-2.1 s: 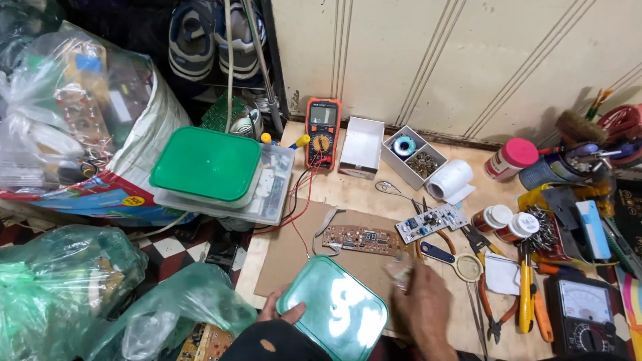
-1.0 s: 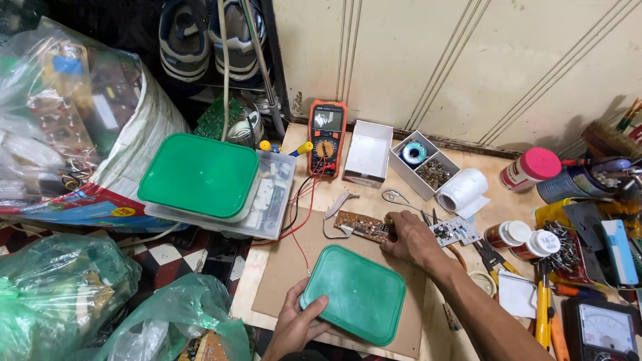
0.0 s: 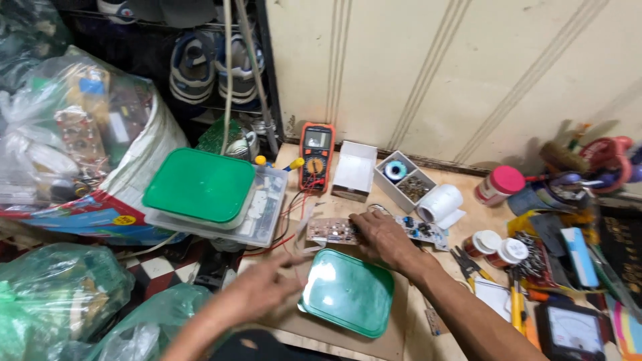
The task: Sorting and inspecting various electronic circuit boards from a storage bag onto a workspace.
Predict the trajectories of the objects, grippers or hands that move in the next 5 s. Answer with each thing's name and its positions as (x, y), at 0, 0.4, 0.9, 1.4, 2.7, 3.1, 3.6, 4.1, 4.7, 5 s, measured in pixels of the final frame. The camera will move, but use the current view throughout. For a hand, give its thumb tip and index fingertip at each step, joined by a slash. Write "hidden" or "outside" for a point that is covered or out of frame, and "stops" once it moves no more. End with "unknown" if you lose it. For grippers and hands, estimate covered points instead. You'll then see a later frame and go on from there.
long brown circuit board with ribbon cable: (339, 231) (329, 236) (353, 236) (320, 239) (298, 245) stops
small square brown circuit board: (436, 320) (436, 320) (436, 320) (436, 320) (365, 273) (360, 264) (360, 266) (356, 261) stops
left hand: (306, 284)/(303, 262) (316, 261)/(310, 211) (331, 251)/(331, 216) (308, 267)/(280, 257) (351, 257)/(350, 252) (340, 255)/(347, 254) (342, 255)/(347, 258) (336, 254)/(342, 254) stops
right hand: (360, 241)/(353, 220) (350, 249)/(335, 213) (376, 256)/(370, 212) (434, 257)/(432, 247) (387, 307)/(381, 236) (391, 263)/(384, 242) (390, 261)/(382, 244) (398, 265)/(380, 244) stops

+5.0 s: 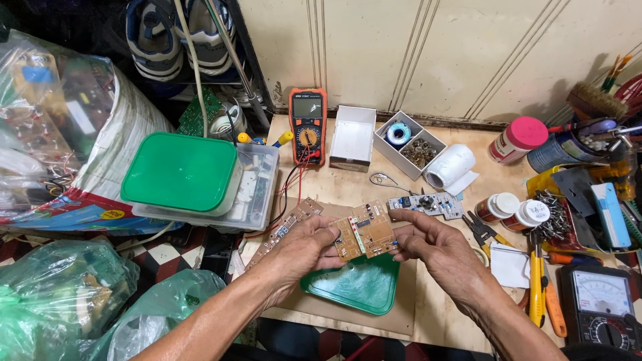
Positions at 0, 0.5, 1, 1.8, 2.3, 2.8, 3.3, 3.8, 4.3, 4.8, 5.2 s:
small square brown circuit board: (361, 233) (359, 232) (359, 230) (356, 233) (360, 222) (376, 231) (358, 221) (368, 232) (364, 238) stops
left hand: (337, 232)/(345, 231) (333, 231)/(342, 231) (331, 230)/(341, 230) (328, 230)/(337, 231) (337, 219)/(345, 212) (369, 244)/(363, 226) (362, 231)/(361, 230) (348, 221)/(348, 197) (341, 223)/(339, 205) (337, 222)/(334, 212) (338, 224)/(338, 212)
right hand: (406, 240)/(390, 216) (404, 242)/(391, 234) (399, 245)/(391, 234) (397, 246)/(389, 239) (400, 239)/(391, 232) (413, 227)/(406, 216) (378, 233)/(367, 227) (373, 250)/(369, 227) (370, 255)/(363, 232) stops

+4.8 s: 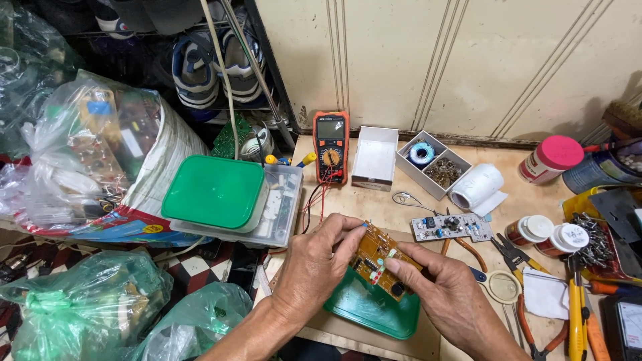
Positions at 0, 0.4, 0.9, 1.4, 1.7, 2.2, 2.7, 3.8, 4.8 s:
small square brown circuit board: (384, 261) (382, 257) (386, 239) (393, 258) (394, 262) (398, 253) (391, 251) (376, 249) (381, 253)
left hand: (359, 238)/(356, 228) (360, 240)/(360, 228) (362, 239)/(363, 227) (357, 234)/(359, 222) (361, 236)/(365, 225) (370, 234)/(369, 224) (367, 240)/(364, 228) (359, 233)/(358, 227) (356, 236)/(353, 228)
right hand: (393, 270)/(384, 252) (393, 275)/(385, 250) (392, 270)/(391, 242) (377, 308)/(388, 237) (367, 316)/(392, 236) (427, 267)/(387, 232) (428, 248)/(393, 233) (401, 261)/(374, 235) (410, 250)/(375, 243)

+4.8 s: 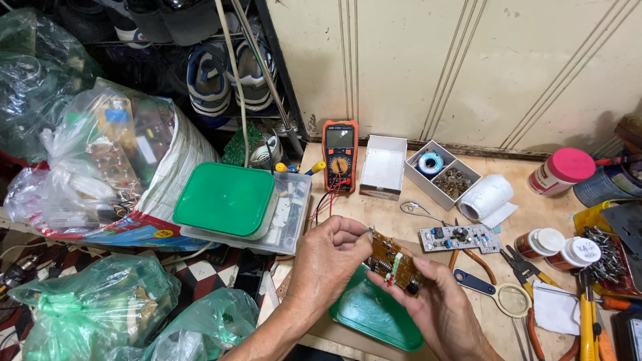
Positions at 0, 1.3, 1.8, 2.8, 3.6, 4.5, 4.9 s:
small square brown circuit board: (393, 263) (396, 264) (394, 265) (392, 266) (386, 267) (395, 271) (394, 276)
left hand: (368, 245)/(365, 237) (371, 243)/(367, 238) (371, 242)/(367, 239) (370, 244)/(366, 237) (365, 247)/(362, 241) (361, 248)/(368, 239) (365, 251)/(368, 251)
right hand: (423, 260)/(387, 252) (426, 260)/(391, 254) (423, 260)/(390, 254) (419, 264)/(385, 251) (410, 268)/(379, 250) (430, 255)/(394, 249) (427, 252)/(392, 254)

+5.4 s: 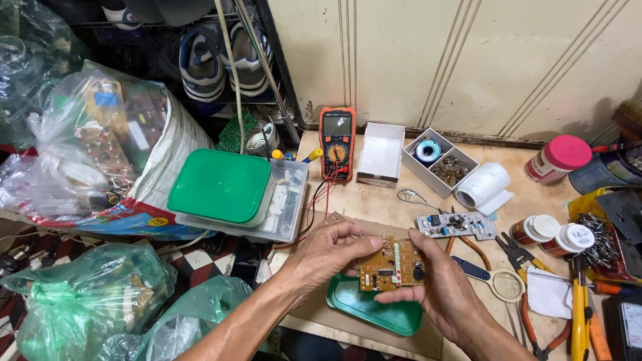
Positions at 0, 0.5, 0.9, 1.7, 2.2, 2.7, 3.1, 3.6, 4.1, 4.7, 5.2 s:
small square brown circuit board: (391, 265) (384, 259) (382, 258) (380, 279) (369, 293) (387, 286) (401, 264) stops
white jar with red label: (553, 162) (553, 162) (553, 162) (553, 162) (553, 162) (553, 162) (545, 154) (527, 180) (504, 331) (485, 337) (480, 339)
pink jar lid: (569, 151) (569, 151) (569, 151) (569, 151) (569, 151) (569, 151) (558, 136) (548, 168) (524, 337) (544, 314) (507, 301)
left hand: (376, 247)/(375, 243) (364, 245)/(365, 253) (365, 257)/(367, 250) (366, 286)/(361, 291) (368, 268)/(334, 276) (388, 335)/(368, 248) (410, 309)/(376, 244) (417, 308)/(377, 240) outside/(500, 321) outside/(476, 322) outside/(481, 312)
right hand: (416, 233)/(397, 241) (408, 244)/(395, 245) (407, 245)/(401, 238) (400, 265)/(391, 254) (467, 255)/(459, 231) (618, 227)/(628, 209) (535, 141)/(574, 129) (527, 181)/(562, 151) (506, 358)/(508, 303) (543, 351)/(528, 286) (528, 325)/(529, 321)

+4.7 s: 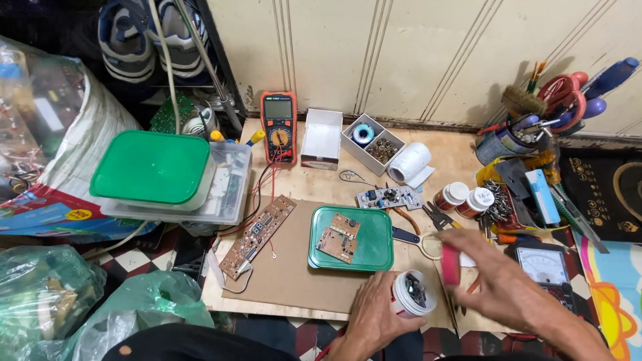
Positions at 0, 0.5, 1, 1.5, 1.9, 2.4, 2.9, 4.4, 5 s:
white jar with red label: (411, 296) (407, 298) (408, 297) (410, 300) (410, 300) (401, 293) (383, 304) (301, 172) (318, 160)
pink jar lid: (450, 265) (424, 263) stops
left hand: (420, 323)/(401, 281) (423, 318)/(405, 272) (424, 316)/(408, 271) (429, 319)/(410, 275) (426, 318)/(410, 276) (418, 313)/(394, 269) (399, 320)/(377, 278) (307, 178)/(291, 146) (328, 168)/(307, 136)
right hand: (449, 294)/(438, 242) (440, 276)/(442, 273) (424, 296)/(416, 284) (424, 301)/(415, 279) (424, 300)/(417, 278) (439, 276)/(430, 266) (427, 277)/(428, 262) (346, 162)/(335, 159) (325, 151)/(335, 132)

